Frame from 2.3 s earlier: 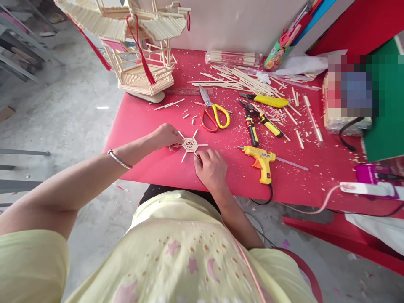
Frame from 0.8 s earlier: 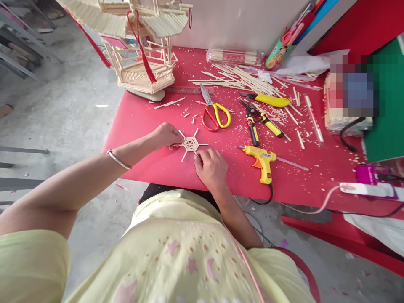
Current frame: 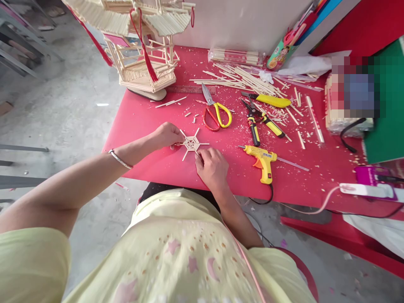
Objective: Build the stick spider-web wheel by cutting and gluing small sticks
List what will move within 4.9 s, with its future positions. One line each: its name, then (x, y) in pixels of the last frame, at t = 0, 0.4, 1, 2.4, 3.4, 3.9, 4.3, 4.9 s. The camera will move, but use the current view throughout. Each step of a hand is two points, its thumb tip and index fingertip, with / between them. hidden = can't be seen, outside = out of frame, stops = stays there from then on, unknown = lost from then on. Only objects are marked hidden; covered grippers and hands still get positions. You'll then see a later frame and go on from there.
scissors with red and yellow handles: (215, 109) (215, 109) (215, 109) (215, 109) (191, 138) (191, 134) (200, 123) (202, 116)
short wooden stick piece: hidden hidden hidden (189, 128) hidden hidden (186, 104) hidden
left hand: (185, 141)/(181, 143) (185, 142)/(180, 143) (184, 142)/(181, 144) (190, 131)/(188, 132) (173, 121)/(177, 122) (171, 121)/(177, 119) (186, 109)/(190, 106) (190, 101)/(193, 99)
right hand: (198, 156)/(199, 156) (198, 156)/(199, 156) (198, 156)/(199, 155) (211, 131)/(213, 127) (181, 144)/(193, 125) (178, 139)/(193, 122) (190, 129)/(203, 116) (191, 120)/(205, 108)

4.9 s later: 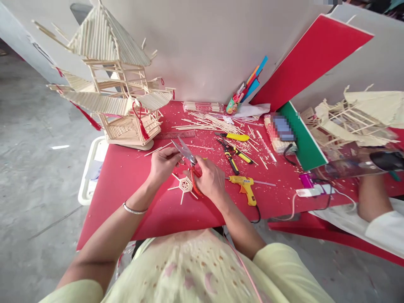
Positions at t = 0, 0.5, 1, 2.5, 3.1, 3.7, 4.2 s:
scissors with red and yellow handles: (193, 163) (193, 166) (190, 166) (191, 169) (191, 169) (200, 145) (204, 147)
left hand: (183, 155)/(184, 152) (180, 157)/(184, 156) (178, 158)/(182, 156) (178, 162)/(180, 159) (179, 159)/(179, 158) (184, 162)/(183, 161) (186, 159)/(185, 158)
right hand: (187, 170)/(195, 156) (186, 173)/(193, 158) (184, 173)/(191, 159) (183, 176)/(191, 161) (185, 176)/(192, 160) (202, 151)/(208, 140) (235, 136)/(234, 132)

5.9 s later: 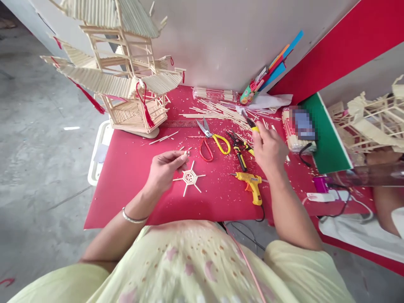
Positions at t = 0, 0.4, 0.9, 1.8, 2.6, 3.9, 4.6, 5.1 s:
yellow utility knife: (254, 127) (246, 136) (250, 144) stops
short wooden stick piece: (187, 152) (177, 168) (182, 177) (182, 174) (182, 175) (181, 175) (194, 170) (193, 164)
left hand: (188, 158)/(186, 158) (181, 170)/(179, 172) (185, 178)/(178, 179) (183, 176)/(180, 179) (184, 176)/(180, 180) (183, 175)/(178, 179) (193, 169)/(189, 177) (194, 165)/(192, 168)
right hand: (252, 134)/(256, 124) (232, 151)/(234, 139) (198, 188)/(196, 184) (195, 190)/(194, 187) (195, 190)/(194, 187) (195, 189)/(194, 187) (198, 172)/(190, 171) (212, 156)/(209, 150)

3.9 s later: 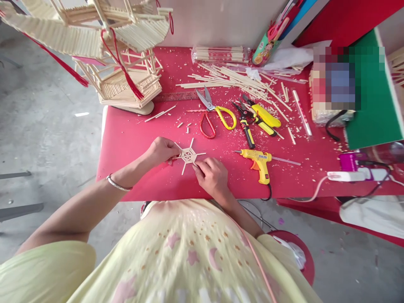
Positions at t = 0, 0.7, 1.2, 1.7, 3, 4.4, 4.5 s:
yellow utility knife: (264, 114) (264, 114) (264, 114) (262, 96) (231, 121) (254, 119) (254, 119)
short wooden stick piece: (180, 153) (189, 145) (189, 139) (181, 124) (177, 128) (179, 151) (180, 151)
left hand: (182, 152)/(176, 157) (187, 143)/(185, 153) (188, 139)/(189, 143) (182, 127)/(184, 128) (179, 130)/(180, 136) (177, 149)/(177, 157) (179, 151)/(177, 159)
right hand: (195, 167)/(195, 165) (193, 147)/(185, 146) (211, 128)/(208, 122) (260, 102)/(267, 98) (234, 123)/(232, 110) (182, 157)/(181, 154) (181, 159)/(181, 155)

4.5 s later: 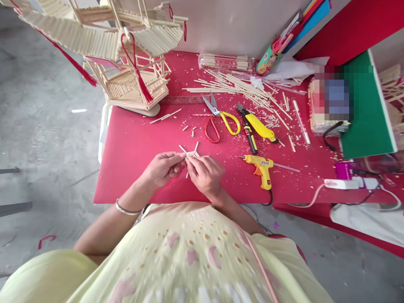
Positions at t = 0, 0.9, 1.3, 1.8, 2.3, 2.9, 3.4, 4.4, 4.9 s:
short wooden stick piece: (187, 154) (185, 156) (185, 156) (185, 156) (185, 154) (185, 156) (185, 155) (184, 147) (188, 138)
left hand: (187, 155)/(184, 162) (189, 157)/(182, 161) (188, 158)/(185, 160) (187, 160)/(184, 162) (189, 159)/(184, 161) (188, 157)/(184, 161) (189, 157)/(183, 161) (186, 147)/(182, 151) (189, 137)/(184, 139)
right hand: (188, 163)/(188, 158) (196, 164)/(194, 160) (196, 163)/(193, 159) (195, 163)/(193, 159) (195, 163)/(193, 159) (195, 163)/(193, 159) (195, 163)/(192, 160) (199, 159)/(197, 155) (215, 128)/(221, 112)

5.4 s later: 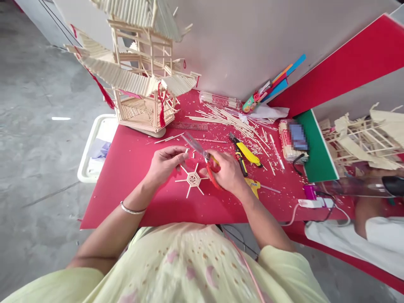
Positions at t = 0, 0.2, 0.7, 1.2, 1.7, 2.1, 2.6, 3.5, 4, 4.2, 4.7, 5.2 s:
scissors with red and yellow handles: (208, 160) (205, 166) (206, 169) (208, 167) (216, 149) (215, 147) (219, 151) stops
short wooden stick piece: (187, 151) (187, 157) (188, 157) (189, 157) (188, 156) (188, 169) (187, 176) stops
left hand: (188, 155)/(187, 153) (190, 157)/(189, 156) (190, 160)/(190, 158) (192, 159)/(189, 158) (190, 156)/(185, 158) (191, 167)/(184, 171) (191, 175)/(183, 181) (190, 178)/(184, 182) stops
right hand: (201, 167)/(206, 150) (198, 178)/(202, 158) (200, 179)/(203, 160) (201, 172)/(206, 160) (211, 154)/(220, 148) (214, 159)/(216, 151) (199, 188)/(196, 183) stops

